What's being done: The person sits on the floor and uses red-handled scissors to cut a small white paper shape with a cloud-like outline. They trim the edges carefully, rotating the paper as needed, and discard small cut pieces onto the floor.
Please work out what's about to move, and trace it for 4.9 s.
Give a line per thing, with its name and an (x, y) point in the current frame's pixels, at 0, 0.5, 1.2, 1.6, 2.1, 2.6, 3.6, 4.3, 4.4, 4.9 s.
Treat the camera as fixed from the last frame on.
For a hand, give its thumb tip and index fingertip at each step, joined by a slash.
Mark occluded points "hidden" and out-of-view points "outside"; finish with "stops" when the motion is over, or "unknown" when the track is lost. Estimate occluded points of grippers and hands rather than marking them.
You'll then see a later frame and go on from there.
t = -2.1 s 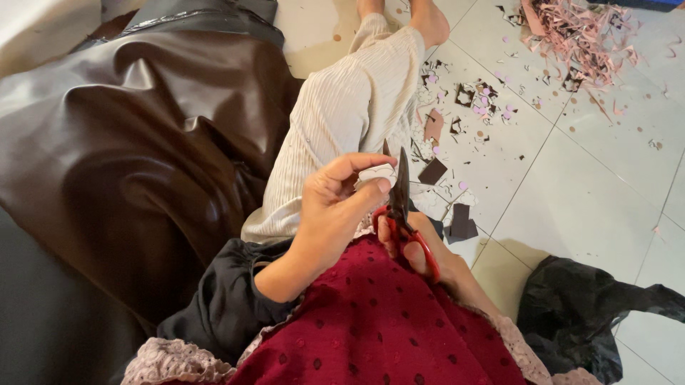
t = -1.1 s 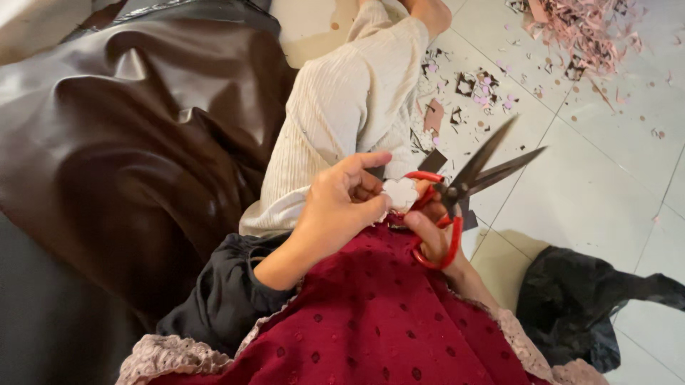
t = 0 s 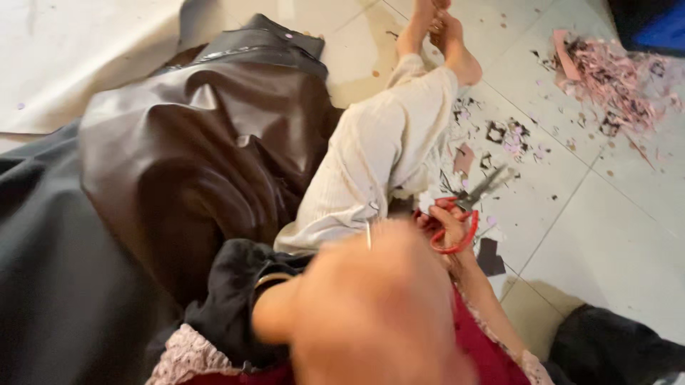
red-handled scissors: (466, 203) (461, 200) (436, 200) (430, 195) (404, 207) (403, 208) (410, 193) (430, 227) (429, 232) (423, 237)
small white cloud-shaped paper piece: (425, 202) (415, 203) (388, 205) (367, 165) (360, 166) (358, 166) (374, 171) (376, 177) (376, 179) (382, 186)
left hand: (410, 277)/(425, 263) (425, 329)/(456, 323) (396, 205)/(397, 201) (364, 160)/(370, 153) (350, 165)/(363, 151) (360, 164)/(363, 154) (374, 167)/(376, 158) (375, 182)/(377, 166) (375, 182)/(378, 166) (387, 188)/(379, 171)
right hand: (431, 207)/(436, 204) (424, 210)/(429, 205) (399, 215)/(402, 212) (411, 203)/(406, 213) (394, 225)/(407, 236) (391, 225)/(411, 232) (401, 209)/(403, 216) (418, 254)/(418, 241) (416, 259)/(419, 246) (415, 268)/(414, 255)

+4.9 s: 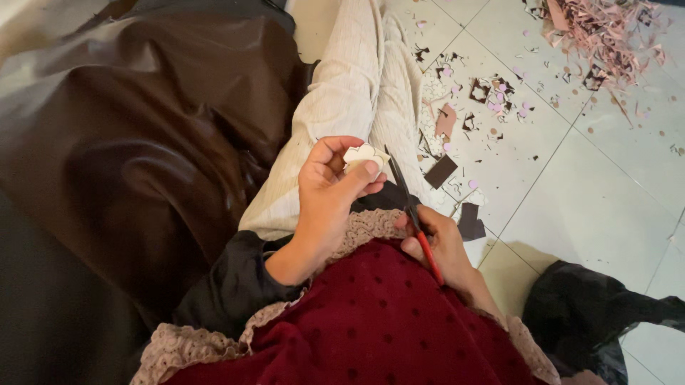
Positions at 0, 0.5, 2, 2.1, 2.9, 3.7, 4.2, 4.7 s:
red-handled scissors: (411, 210) (409, 217) (411, 222) (411, 222) (414, 223) (414, 224) (419, 221) (421, 221)
small white cloud-shaped paper piece: (364, 160) (366, 162) (373, 174) (373, 174) (381, 186) (381, 188) (385, 191) (374, 183)
left hand: (369, 163)/(361, 144) (369, 165)/(356, 150) (380, 176)/(362, 161) (381, 176)/(362, 162) (394, 190)/(378, 168) (391, 195)/(377, 170) (389, 195)/(380, 169) (380, 186)/(376, 166)
right hand: (402, 243)/(402, 228) (402, 251)/(402, 235) (405, 252)/(418, 249) (408, 252)/(420, 248) (405, 247)/(412, 246) (425, 262)/(425, 254) (430, 263)/(429, 249) (425, 266)/(419, 243)

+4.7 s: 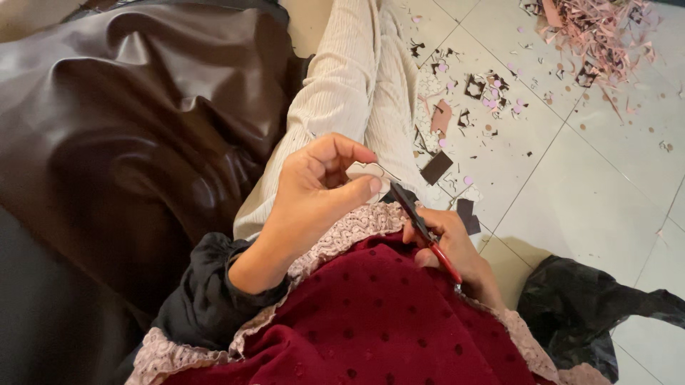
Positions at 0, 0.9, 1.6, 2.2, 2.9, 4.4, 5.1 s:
small white cloud-shaped paper piece: (368, 179) (367, 182) (367, 182) (391, 188) (395, 198) (392, 193) (390, 191)
left hand: (374, 182)/(370, 162) (377, 191)/(380, 164) (375, 191)/(380, 154) (393, 190)/(374, 167) (399, 200)/(378, 173) (389, 184)/(366, 167) (393, 187)/(370, 163)
right hand: (419, 263)/(412, 239) (432, 269)/(432, 251) (423, 264)/(431, 250) (437, 261)/(400, 234) (434, 261)/(393, 236) (430, 250)/(385, 233) (429, 252)/(396, 235)

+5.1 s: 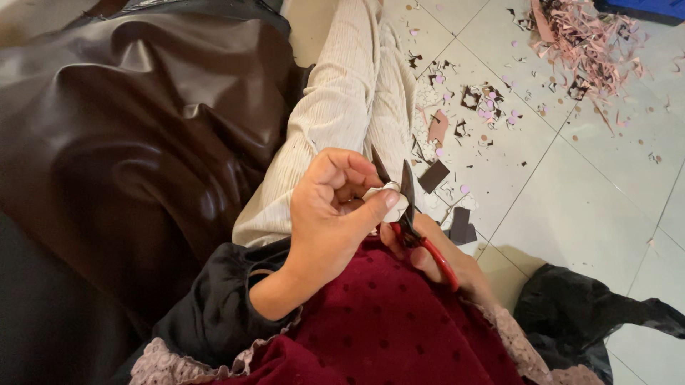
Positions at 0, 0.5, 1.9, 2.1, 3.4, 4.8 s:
red-handled scissors: (408, 226) (409, 223) (406, 212) (406, 209) (409, 218) (408, 211)
left hand: (392, 197)/(370, 173) (389, 196)/(369, 174) (391, 186)/(374, 161) (392, 186)/(375, 159) (389, 193)/(371, 170) (393, 189)/(379, 169)
right hand: (428, 261)/(394, 244) (430, 257)/(408, 247) (418, 239)/(384, 232) (424, 230)/(391, 220) (430, 250)/(386, 206) (431, 245)/(401, 240)

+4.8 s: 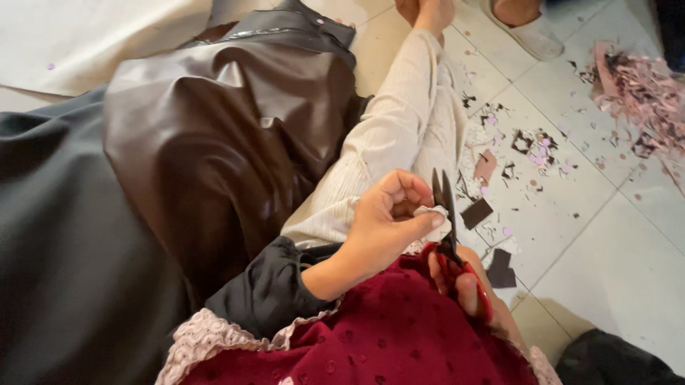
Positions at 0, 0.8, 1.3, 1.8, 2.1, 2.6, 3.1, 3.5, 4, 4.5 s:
red-handled scissors: (448, 244) (476, 233) (495, 238) (456, 188) (457, 189) (453, 190) (452, 190) (454, 190) (471, 196) (482, 204)
small white cloud-shaped paper piece: (433, 221) (423, 195) (434, 215) (416, 192) (415, 192) (411, 187) (409, 188) (413, 194) (420, 194) (422, 196)
left hand: (437, 218)/(426, 197) (424, 189)/(415, 169) (425, 215)/(434, 185) (408, 182)/(407, 168) (414, 193)/(413, 187) (404, 186)/(405, 181) (400, 184)/(403, 181) (417, 194)/(413, 180) (430, 193)/(427, 182) (432, 200)/(436, 187)
right hand: (469, 281)/(436, 274) (452, 254)/(448, 232) (461, 255)/(460, 239) (427, 200)/(428, 202) (427, 201)/(425, 205) (423, 202)/(423, 206) (422, 204)/(423, 207) (426, 202)/(424, 208) (442, 210)/(441, 215) (458, 217)/(448, 227)

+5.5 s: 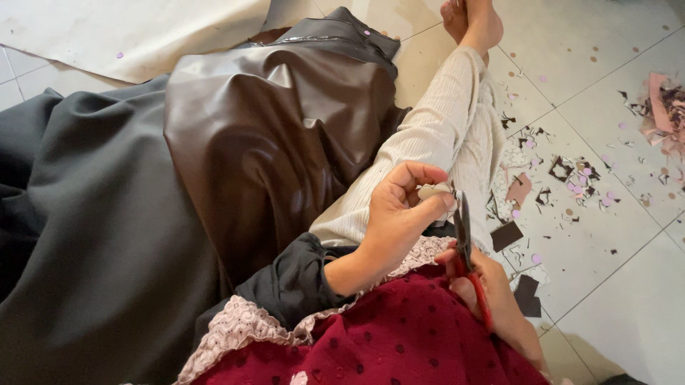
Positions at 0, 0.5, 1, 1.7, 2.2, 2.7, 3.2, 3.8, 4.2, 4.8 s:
red-handled scissors: (464, 252) (470, 260) (471, 266) (468, 273) (477, 266) (467, 268) (477, 262) (477, 278) (480, 281) (512, 247)
small white cloud-shaped paper piece: (436, 198) (443, 212) (455, 233) (454, 242) (449, 222) (454, 235) (457, 235) (443, 218) (444, 223) (468, 255)
left hand: (447, 197)/(441, 178) (450, 213)/(441, 189) (462, 237)/(455, 204) (463, 237)/(447, 216) (455, 224)/(445, 208) (461, 234)/(448, 207) (461, 230)/(453, 211) (454, 227)/(447, 191) (456, 231)/(449, 196) (465, 242)/(483, 223)
right hand: (451, 277)/(442, 260) (464, 296)/(450, 263) (482, 308)/(442, 278) (484, 315)/(449, 292) (494, 310)/(452, 281) (484, 309)/(451, 290) (491, 312)/(456, 288) (463, 317)/(467, 299) (486, 327)/(483, 313) (478, 267)/(475, 259)

